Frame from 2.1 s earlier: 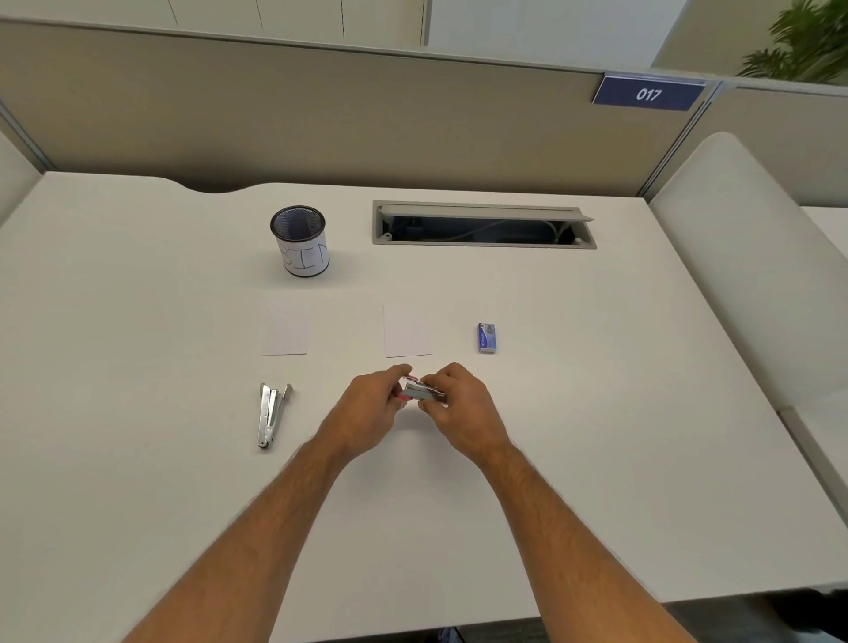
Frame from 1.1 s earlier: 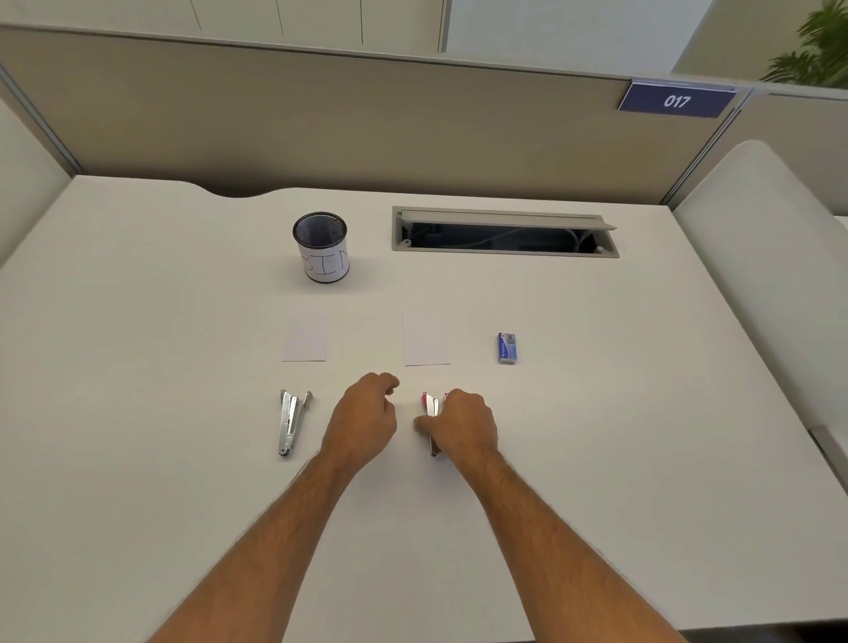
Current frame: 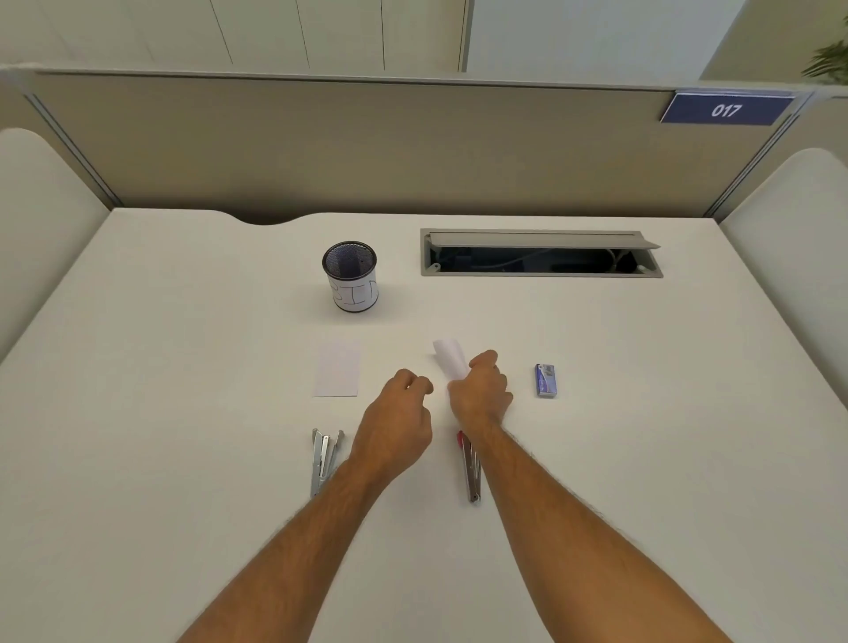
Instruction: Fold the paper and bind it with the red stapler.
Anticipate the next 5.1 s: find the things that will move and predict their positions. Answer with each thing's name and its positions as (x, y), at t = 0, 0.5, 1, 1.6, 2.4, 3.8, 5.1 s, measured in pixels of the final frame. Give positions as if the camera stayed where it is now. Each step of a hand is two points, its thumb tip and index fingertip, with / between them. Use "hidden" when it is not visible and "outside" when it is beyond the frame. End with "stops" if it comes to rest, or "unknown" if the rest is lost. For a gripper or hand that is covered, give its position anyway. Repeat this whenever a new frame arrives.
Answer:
small white paper: (450, 358) (449, 360) (457, 390) (468, 393) (457, 396) (459, 409) (461, 411)
left hand: (412, 401)/(426, 386) (436, 378)/(416, 367) (443, 379)/(427, 363) (449, 421)/(465, 399) (446, 404)/(452, 394) (457, 404)/(459, 389) (449, 413)/(448, 402)
right hand: (464, 385)/(476, 369) (449, 383)/(473, 354) (453, 395)/(483, 358) (490, 404)/(481, 394) (481, 401)/(477, 417) (467, 414)/(489, 383) (486, 418)/(495, 394)

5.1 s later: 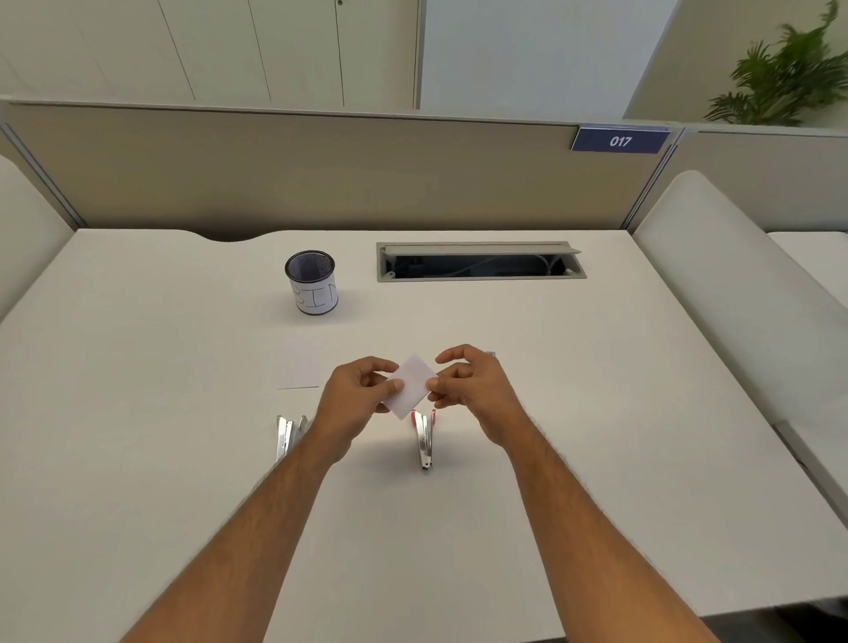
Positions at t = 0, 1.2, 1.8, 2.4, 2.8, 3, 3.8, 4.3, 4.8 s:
red stapler: (424, 439) (424, 410) (423, 387) (418, 384) (411, 380) (411, 381) (411, 376) (428, 399) (421, 415)
small white paper: (411, 386) (378, 382) (388, 374) (395, 374) (400, 374) (401, 376) (401, 372) (375, 360) (370, 363)
left hand: (398, 385)/(398, 376) (361, 384)/(363, 387) (370, 372)/(374, 374) (380, 370)/(387, 367) (387, 367)/(391, 366) (387, 359)/(396, 372) (381, 374)/(391, 374) (360, 371)/(361, 371) (353, 373)/(356, 373)
right hand: (430, 385)/(438, 367) (421, 413)/(432, 422) (424, 377)/(416, 382) (413, 371)/(407, 384) (405, 374)/(409, 390) (407, 379)/(412, 391) (409, 373)/(412, 392) (427, 405)/(436, 414) (426, 418)/(431, 418)

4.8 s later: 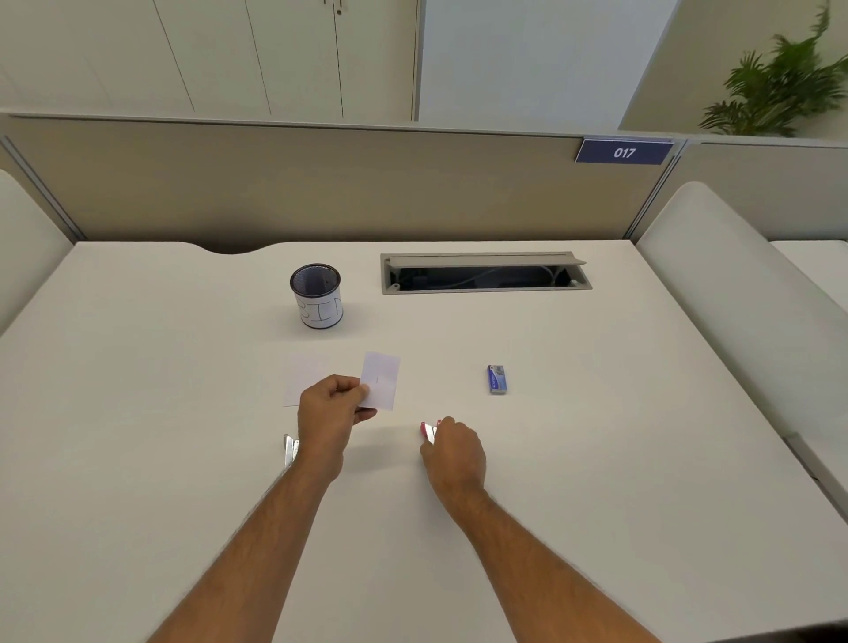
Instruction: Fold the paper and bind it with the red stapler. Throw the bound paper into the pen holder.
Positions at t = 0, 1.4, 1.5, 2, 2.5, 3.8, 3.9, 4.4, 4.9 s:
small white paper: (379, 381) (421, 372) (424, 373) (421, 370) (401, 358) (308, 274) (309, 278) hidden hidden
left hand: (362, 391)/(364, 391) (395, 376)/(399, 365) (397, 376)/(401, 366) (396, 375)/(398, 364) (375, 367)/(379, 355) (284, 312)/(292, 304) (282, 313)/(289, 306) (286, 317)/(292, 310) (313, 350)/(322, 343)
right hand: (436, 435)/(441, 435) (423, 371)/(422, 366) (420, 371)/(424, 364) (434, 368)/(427, 362) (423, 356)/(434, 341) (322, 262)/(319, 269) (318, 263)/(321, 271) (328, 282)/(324, 282) (384, 359)/(380, 354)

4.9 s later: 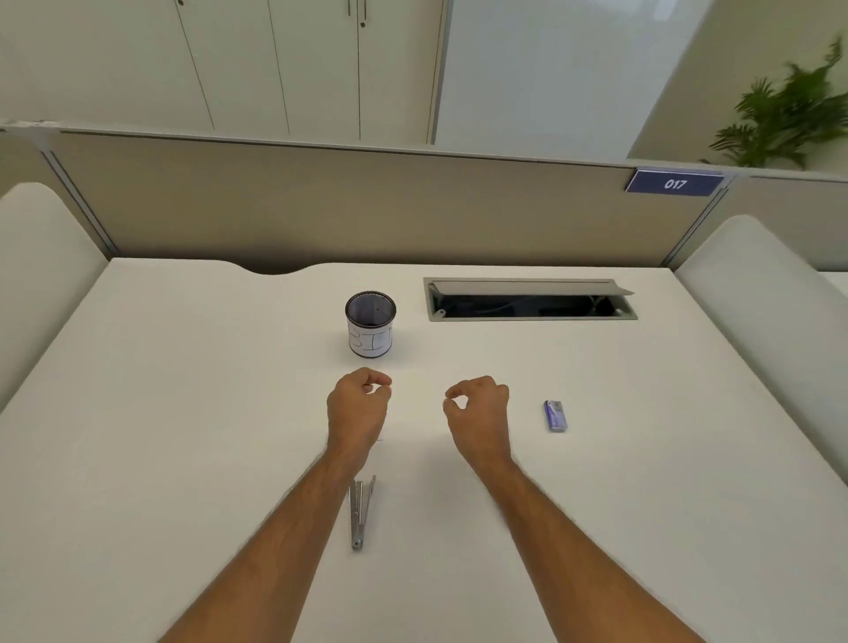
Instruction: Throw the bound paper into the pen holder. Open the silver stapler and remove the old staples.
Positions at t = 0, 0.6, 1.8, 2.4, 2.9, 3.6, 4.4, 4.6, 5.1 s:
silver stapler: (359, 513) (359, 513) (386, 511) (371, 512) (379, 491) (376, 513) (388, 504) stops
left hand: (382, 391)/(392, 385) (365, 482)/(357, 469) (378, 486)/(377, 465) (360, 482)/(356, 476) (338, 471)/(328, 478) (386, 455)/(394, 487) (402, 431)/(406, 462) (404, 433)/(407, 462) (401, 468)/(387, 457)
right hand: (453, 401)/(447, 395) (423, 484)/(419, 473) (392, 488)/(386, 483) (373, 486)/(372, 484) (409, 448)/(405, 439) (403, 445)/(388, 433) (403, 439)/(389, 422) (404, 439)/(391, 421) (409, 442)/(399, 425)

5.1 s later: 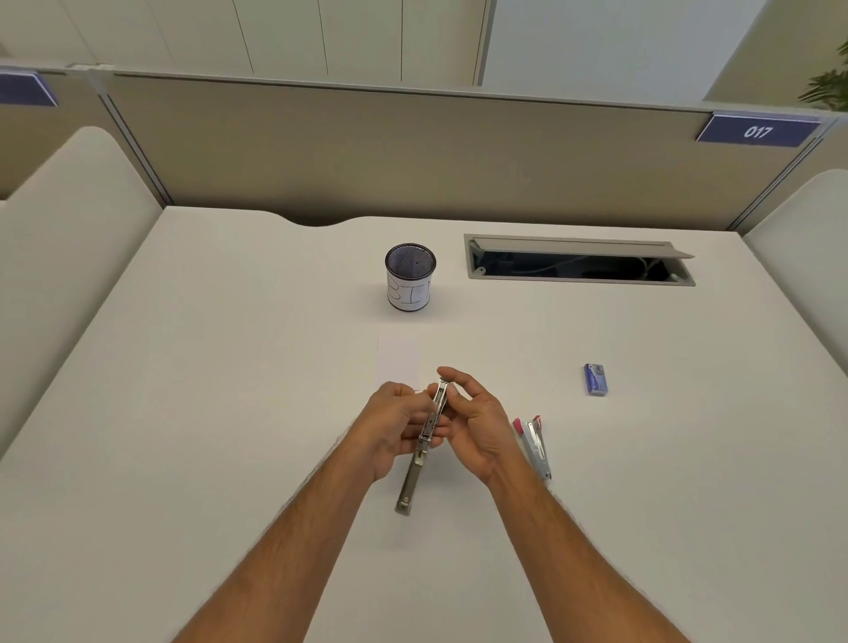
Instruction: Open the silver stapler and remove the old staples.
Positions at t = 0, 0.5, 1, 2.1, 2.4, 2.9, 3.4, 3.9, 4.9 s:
silver stapler: (423, 447) (431, 438) (435, 437) (429, 418) (421, 411) (418, 413) (414, 416) (414, 419) (414, 441)
left hand: (435, 411)/(423, 401) (438, 426)/(444, 431) (443, 450)/(443, 423) (430, 417)/(423, 405) (422, 414)/(416, 401) (417, 413)/(413, 403) (418, 413)/(411, 405) (413, 418)/(411, 409) (412, 441)/(416, 419)
right hand: (444, 388)/(435, 372) (455, 386)/(445, 371) (450, 378)/(444, 362) (451, 373)/(448, 350) (440, 385)/(439, 369) (430, 402)/(421, 398) (427, 405)/(420, 407) (424, 396)/(421, 403) (465, 385)/(452, 394)

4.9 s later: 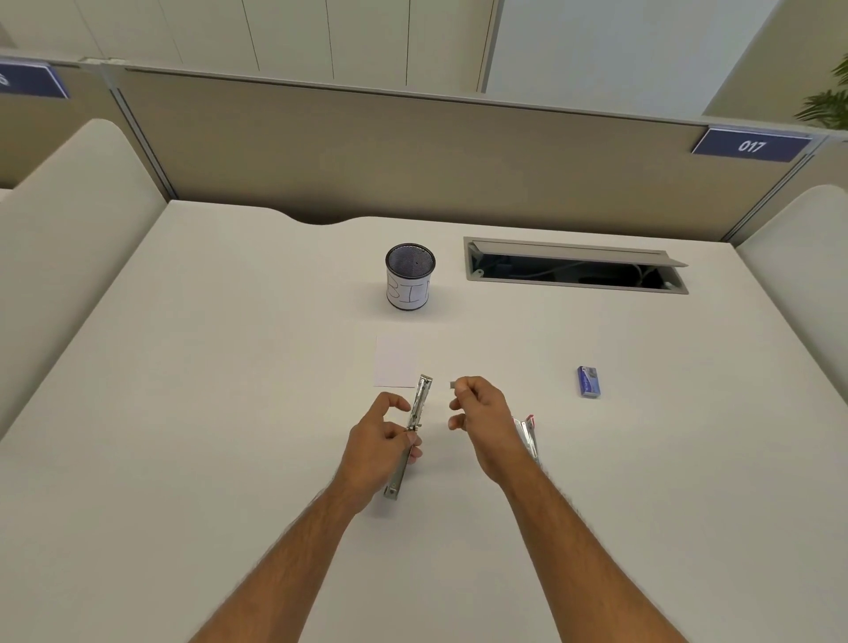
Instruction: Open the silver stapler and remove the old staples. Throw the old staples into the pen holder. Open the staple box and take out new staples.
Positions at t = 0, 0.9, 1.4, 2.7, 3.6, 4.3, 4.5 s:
silver stapler: (409, 435) (400, 454) (394, 449) stops
left hand: (407, 435)/(411, 414) (400, 443)/(410, 441) (391, 436)/(402, 440) (389, 297)/(393, 299) (433, 335)/(436, 337) (529, 391)/(533, 395) (534, 386)/(534, 380)
right hand: (461, 382)/(448, 391) (452, 408)/(446, 409) (462, 416)/(454, 413) (427, 260)/(420, 257) (495, 313)/(489, 309) (580, 382)/(597, 385) (580, 382)/(587, 386)

